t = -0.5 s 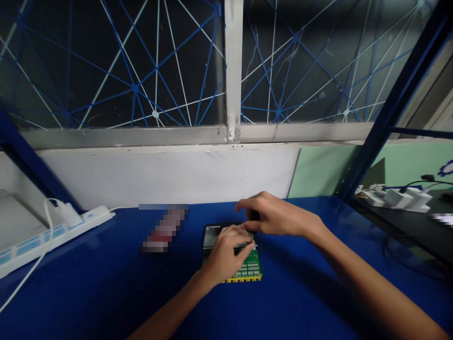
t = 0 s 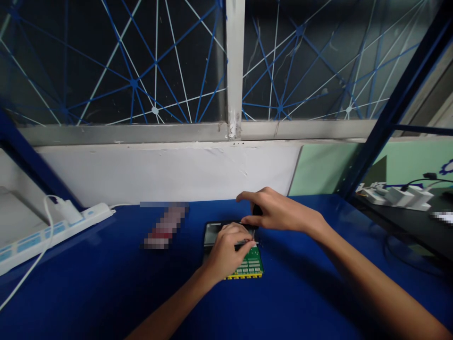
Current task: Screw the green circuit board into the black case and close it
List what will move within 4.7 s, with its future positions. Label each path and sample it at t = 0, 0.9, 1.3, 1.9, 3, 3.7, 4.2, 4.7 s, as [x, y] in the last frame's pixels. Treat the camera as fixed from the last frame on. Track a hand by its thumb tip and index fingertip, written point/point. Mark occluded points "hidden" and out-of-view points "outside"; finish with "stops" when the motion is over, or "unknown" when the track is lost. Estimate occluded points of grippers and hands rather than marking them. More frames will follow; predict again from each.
black and yellow screwdriver: [256, 213] [254, 213] [253, 213] [261, 203] [236, 226] [237, 228] stops
left hand: [255, 241]/[256, 244] [254, 242]/[257, 243] [255, 242]/[255, 243] [252, 242]/[258, 241] [236, 254]/[241, 256] [238, 255]/[242, 256] [240, 259]/[241, 260] [239, 260]/[241, 260]
right hand: [245, 220]/[236, 204] [245, 221]/[236, 208] [244, 221]/[234, 208] [256, 203]/[242, 195] [230, 231]/[219, 230] [232, 234]/[225, 235] [230, 241]/[213, 224] [230, 243]/[220, 230]

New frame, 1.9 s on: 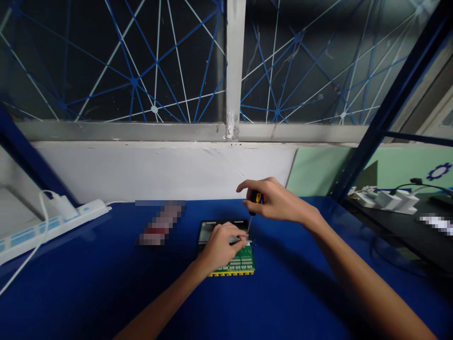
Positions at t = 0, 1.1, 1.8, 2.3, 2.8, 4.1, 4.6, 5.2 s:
black and yellow screwdriver: [254, 203] [229, 225] [230, 226] [231, 229] [228, 229] [231, 228] stops
left hand: [245, 241]/[251, 240] [229, 252]/[234, 253] [231, 253]/[234, 254] [232, 256]/[233, 258] [232, 257]/[234, 258] [231, 255]/[238, 255] [232, 256]/[238, 257] [232, 257]/[236, 260]
right hand: [249, 203]/[236, 195] [223, 229]/[213, 228] [225, 232]/[218, 233] [223, 239]/[207, 222] [222, 240]/[213, 228] [232, 238]/[215, 221] [232, 237]/[218, 225] [232, 243]/[214, 230]

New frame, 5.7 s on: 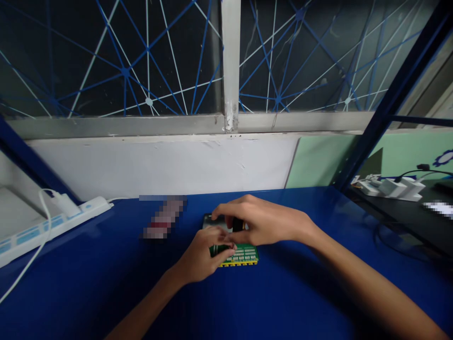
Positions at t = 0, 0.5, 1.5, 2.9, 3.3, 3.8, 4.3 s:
black and yellow screwdriver: [236, 225] [237, 222] [233, 220] [252, 196] [286, 169] [247, 196] [213, 206]
left hand: [234, 249]/[236, 252] [236, 250]/[237, 250] [235, 248]/[238, 250] [241, 242]/[243, 240] [269, 235]/[272, 230] [230, 232]/[234, 227] [216, 235]/[218, 236]
right hand: [230, 238]/[214, 226] [227, 235]/[215, 223] [224, 232]/[214, 219] [250, 198]/[240, 192] [284, 171]/[274, 160] [243, 199]/[231, 188] [209, 212]/[200, 207]

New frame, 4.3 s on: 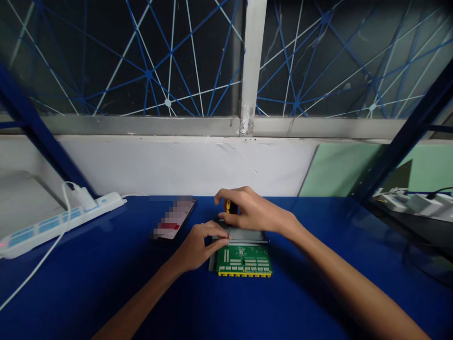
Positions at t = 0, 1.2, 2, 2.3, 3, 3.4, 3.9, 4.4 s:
right hand: [225, 215]/[216, 209] [225, 223]/[209, 208] [226, 227]/[209, 209] [226, 225]/[210, 207] [222, 225]/[211, 207] stops

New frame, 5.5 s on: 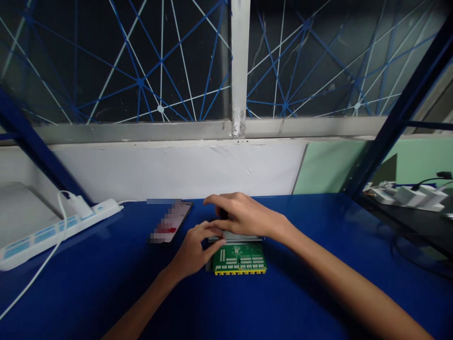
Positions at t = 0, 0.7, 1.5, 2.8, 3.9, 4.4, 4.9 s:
black and yellow screwdriver: [223, 215] [223, 217] [222, 215] [290, 167] [300, 219] [292, 233] [281, 220]
left hand: [224, 240]/[225, 240] [224, 240]/[227, 239] [223, 239]/[225, 241] [246, 245]/[254, 246] [232, 262]/[230, 246] [229, 284]/[233, 248] [227, 275]/[232, 243]
right hand: [214, 223]/[205, 209] [216, 224]/[204, 211] [218, 223]/[203, 208] [278, 171]/[263, 149] [282, 213]/[280, 204] [278, 222]/[280, 213] [262, 247]/[265, 234]

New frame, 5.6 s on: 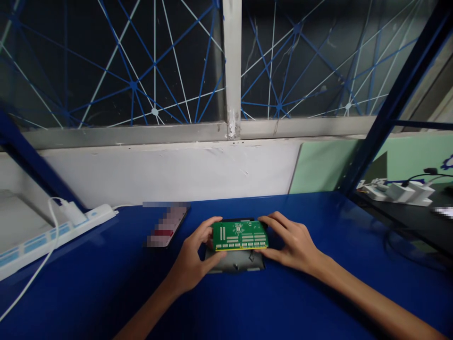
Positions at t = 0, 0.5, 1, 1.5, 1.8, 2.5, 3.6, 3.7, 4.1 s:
green circuit board with yellow ports: [240, 235] [240, 233] [235, 235] [235, 241] [235, 243] [236, 246] [236, 236] [237, 236] [236, 232]
left hand: [224, 252]/[222, 220] [224, 250]/[218, 221] [218, 234]/[213, 258] [218, 234]/[205, 264] [218, 232]/[204, 268] [220, 233]/[209, 266] [217, 235]/[214, 260] [215, 232]/[213, 259] [212, 232]/[215, 255]
right hand: [260, 249]/[258, 220] [259, 246]/[258, 216] [260, 233]/[256, 238] [259, 231]/[249, 224] [260, 229]/[252, 220] [263, 243]/[254, 223] [262, 230]/[258, 232] [262, 233]/[263, 233] [260, 236]/[262, 232]

